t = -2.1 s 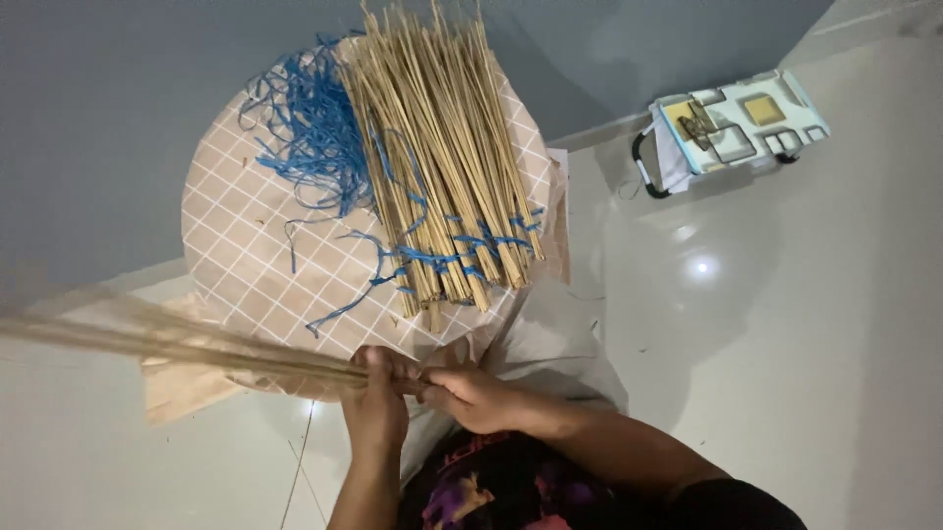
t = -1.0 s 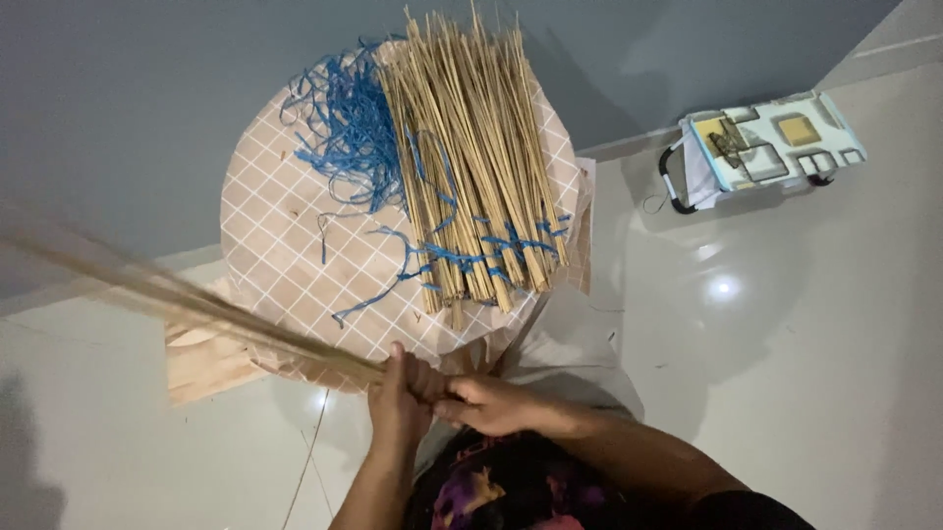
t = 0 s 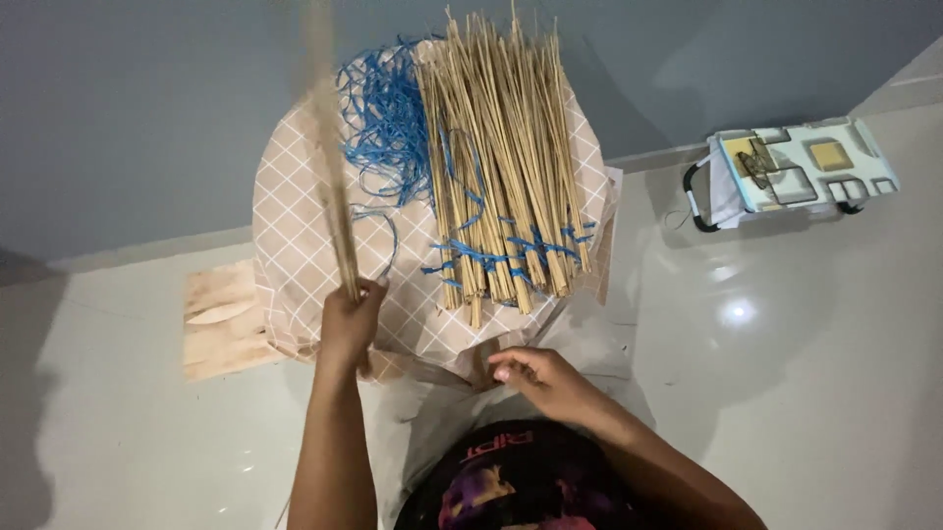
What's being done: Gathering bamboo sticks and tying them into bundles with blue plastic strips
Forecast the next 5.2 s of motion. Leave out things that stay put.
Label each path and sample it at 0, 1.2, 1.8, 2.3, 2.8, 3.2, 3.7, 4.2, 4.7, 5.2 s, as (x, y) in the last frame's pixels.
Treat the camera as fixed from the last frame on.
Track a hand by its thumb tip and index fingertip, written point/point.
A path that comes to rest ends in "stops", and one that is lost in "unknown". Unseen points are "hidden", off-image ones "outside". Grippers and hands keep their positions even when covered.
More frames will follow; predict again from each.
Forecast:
bundle of bamboo sticks: (332, 184) (373, 204) (219, 288) (363, 210) (420, 203) (370, 228) (225, 284) (204, 274) (171, 262) (192, 270)
blue plastic strip: (392, 243) (462, 239) (457, 282) (453, 323) (468, 312) (479, 304) (493, 294) (501, 307) (510, 319) (497, 313)
left hand: (379, 288)/(380, 295) (368, 280)/(418, 301) (374, 292)/(418, 310) (468, 334)/(472, 331) (469, 337)/(465, 333) (398, 305)/(438, 289) (369, 262)/(386, 308) (358, 282)/(387, 317) (327, 265)/(361, 310) (335, 268)/(368, 304)
right hand: (502, 370)/(491, 359) (487, 257)/(487, 243) (469, 324)/(453, 307) (466, 320)/(470, 335) (469, 319)/(475, 335) (456, 345)/(459, 356) (520, 299)/(500, 283) (451, 341)/(456, 340) (517, 303)/(507, 279) (495, 319)/(481, 294)

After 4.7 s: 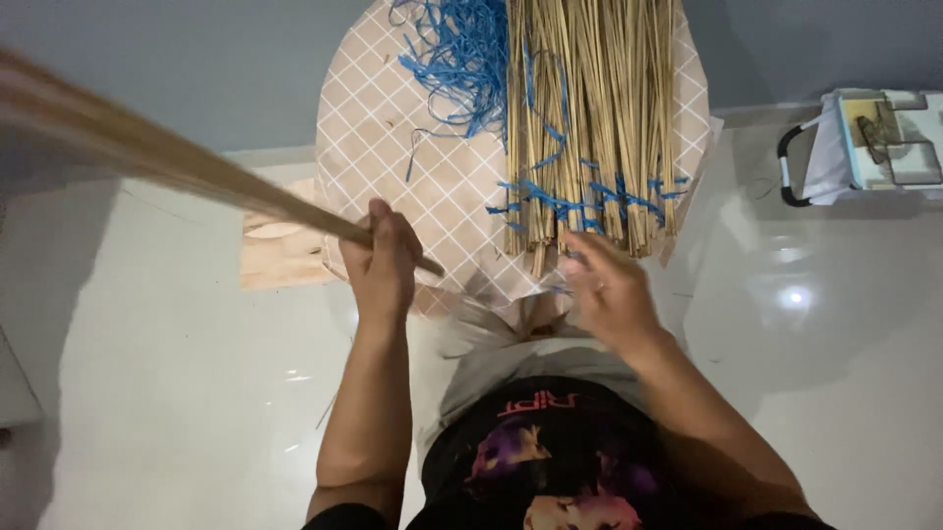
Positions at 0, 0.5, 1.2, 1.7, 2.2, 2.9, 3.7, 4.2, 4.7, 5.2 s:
bundle of bamboo sticks: (221, 177) (240, 189) (366, 247) (487, 285) (513, 297) (446, 341) (446, 379) (417, 333) (450, 139) (485, 135)
blue plastic strip: (563, 280) (549, 272) hidden hidden (528, 261) (551, 339) (532, 358) (548, 338) (556, 310) (563, 281)
left hand: (377, 198)/(408, 251) (382, 204)/(411, 246) (510, 315)/(496, 309) (512, 275)/(498, 302) (530, 274)/(528, 226) (551, 316)/(552, 300) (547, 349)/(537, 341) (539, 311)/(535, 301) (576, 306)/(583, 290) (555, 302)/(555, 274)
right hand: (571, 263)/(563, 236) (544, 278)/(532, 249) (550, 261)/(558, 263) (583, 240)/(567, 221) (551, 267)/(537, 253) (608, 265)/(582, 275) (556, 316)/(553, 314) (559, 337)/(557, 336) (566, 309)/(565, 314) (564, 289)/(552, 300)

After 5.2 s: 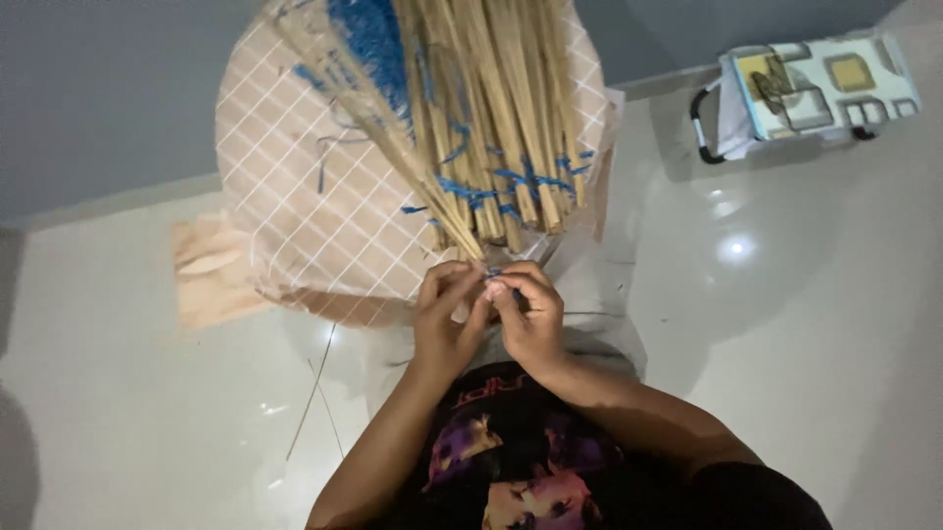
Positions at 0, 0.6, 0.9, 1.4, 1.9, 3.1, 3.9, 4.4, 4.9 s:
bundle of bamboo sticks: (390, 140) (363, 186) (367, 192) (379, 199) (378, 201) (389, 227) (395, 229) (389, 231) (385, 232)
blue plastic strip: (494, 274) (457, 264) (452, 283) (465, 278) (462, 274) (480, 308) (459, 312) (455, 302) (449, 315)
left hand: (489, 295)/(484, 268) (443, 281)/(442, 281) (425, 284)/(431, 278) (457, 295)/(447, 282) (448, 294)/(429, 265) (465, 329)/(443, 297) (445, 309)/(448, 300) (414, 318)/(416, 318) (425, 288)/(449, 295)
right hand: (495, 281)/(486, 294) (463, 279)/(461, 271) (456, 280)/(454, 264) (464, 279)/(461, 265) (459, 283)/(463, 250) (476, 317)/(461, 310) (466, 301)/(451, 298) (488, 288)/(479, 289) (463, 311)/(458, 309)

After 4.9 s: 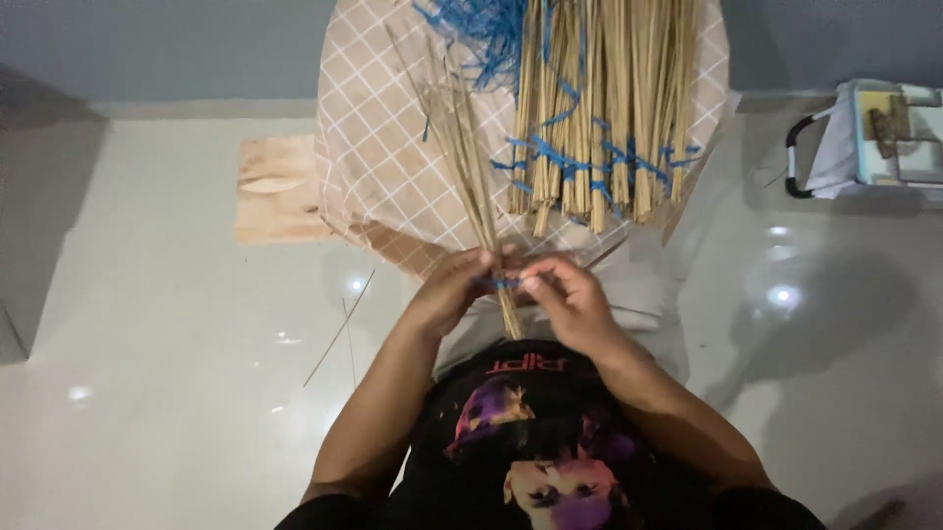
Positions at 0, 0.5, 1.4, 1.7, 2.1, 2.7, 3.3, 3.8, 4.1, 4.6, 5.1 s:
bundle of bamboo sticks: (469, 184) (267, 51) (327, 35) (337, 64) (476, 71) (671, 58) (674, 64) (674, 64) (674, 64) hidden hidden
blue plastic strip: (504, 283) (479, 239) (435, 161) (479, 204) (538, 262) (660, 156) (664, 161) (664, 161) (664, 161) hidden hidden
bundle of bamboo sticks: hidden hidden hidden hidden hidden (523, 78) (523, 78) (522, 74) (512, 79) (475, 70) (409, 75)
blue plastic strip: hidden hidden hidden hidden hidden (509, 171) (509, 171) (504, 170) (501, 169) (431, 162) (346, 185)
left hand: (492, 249)/(511, 262) (427, 179)/(420, 183) (434, 166)/(431, 165) (467, 200)/(466, 198) (505, 249)/(527, 245) (480, 214)/(479, 211) (479, 217)/(478, 216) (512, 193)/(501, 192) (506, 200)/(498, 197) (425, 198)/(433, 181) (328, 229)/(346, 199)
right hand: (523, 281)/(518, 278) (557, 283)/(549, 277) (544, 293)/(538, 294) (543, 284)/(535, 263) (552, 286)/(534, 288) (651, 174)/(658, 161) (716, 214)/(700, 207) (630, 263)/(614, 269) stops

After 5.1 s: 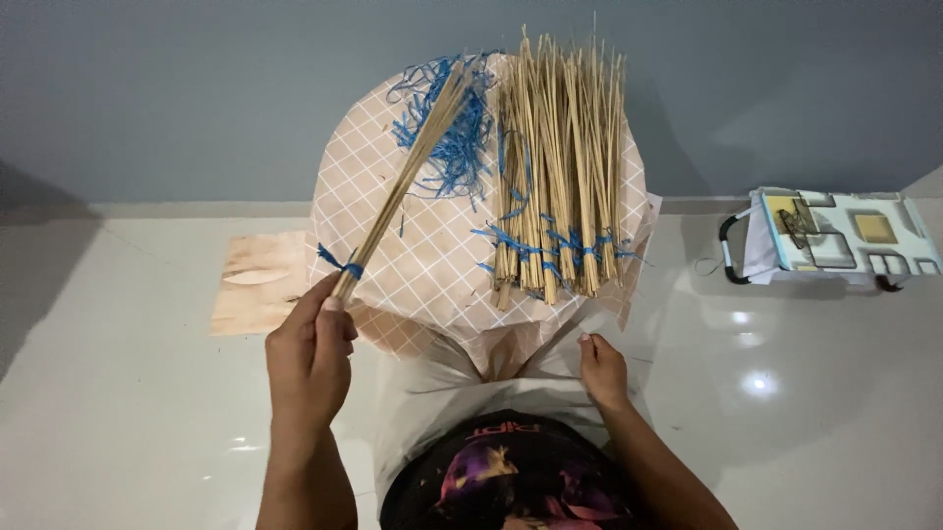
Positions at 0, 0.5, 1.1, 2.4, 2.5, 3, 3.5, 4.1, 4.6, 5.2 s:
bundle of bamboo sticks: (401, 184) (426, 162) (369, 150) (572, 187) (570, 186) (542, 179) (504, 195) (660, 179) (713, 187) (749, 179)
blue plastic strip: (346, 266) (359, 253) (336, 257) (523, 308) (524, 311) (526, 330) (530, 345) (526, 318) (461, 245) hidden
left hand: (329, 303)/(344, 279) (331, 284)/(344, 242) (328, 291)/(331, 267) (503, 307)/(505, 301) (507, 312)/(499, 307) (503, 339)/(489, 340) (519, 367)/(500, 354) (500, 327)/(506, 328) (443, 252)/(451, 251) (484, 176)/(440, 140)
right hand: (588, 337)/(577, 346) (587, 336)/(577, 346) (582, 337)/(577, 350) (533, 253)/(532, 223) (530, 251)/(525, 223) (517, 265)/(509, 239) (513, 279)/(493, 260) (606, 238)/(589, 278) (664, 250)/(646, 288) (667, 283)/(658, 319)

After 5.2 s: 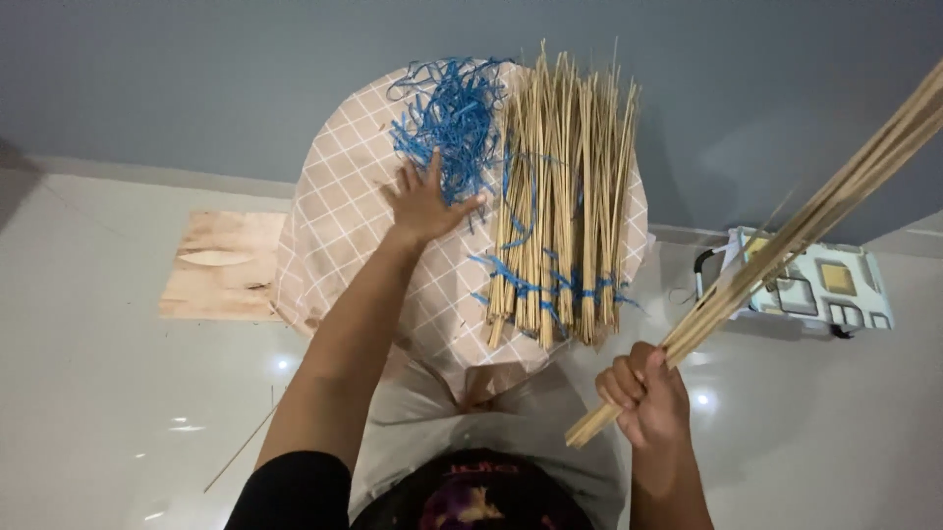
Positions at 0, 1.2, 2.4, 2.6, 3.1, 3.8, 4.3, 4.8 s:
bundle of bamboo sticks: (766, 262) (756, 243) (559, 241) (450, 276) (321, 148) (366, 196) (382, 199) (382, 199)
heap of blue plastic strips: (452, 122) (474, 96) (468, 119) stops
left hand: (482, 198)/(438, 150) (509, 171)/(510, 170) (503, 287)/(515, 271) (460, 303)/(466, 316) (374, 188)/(379, 195) (365, 240)/(358, 247) (372, 245)/(355, 244) (375, 254)/(356, 240)
right hand: (664, 351)/(649, 385) (635, 355)/(624, 384) (528, 330)/(533, 376) (440, 348)/(450, 369) (480, 399)/(468, 392) (480, 404)/(466, 399) (480, 407)/(468, 403) (603, 307)/(599, 297)

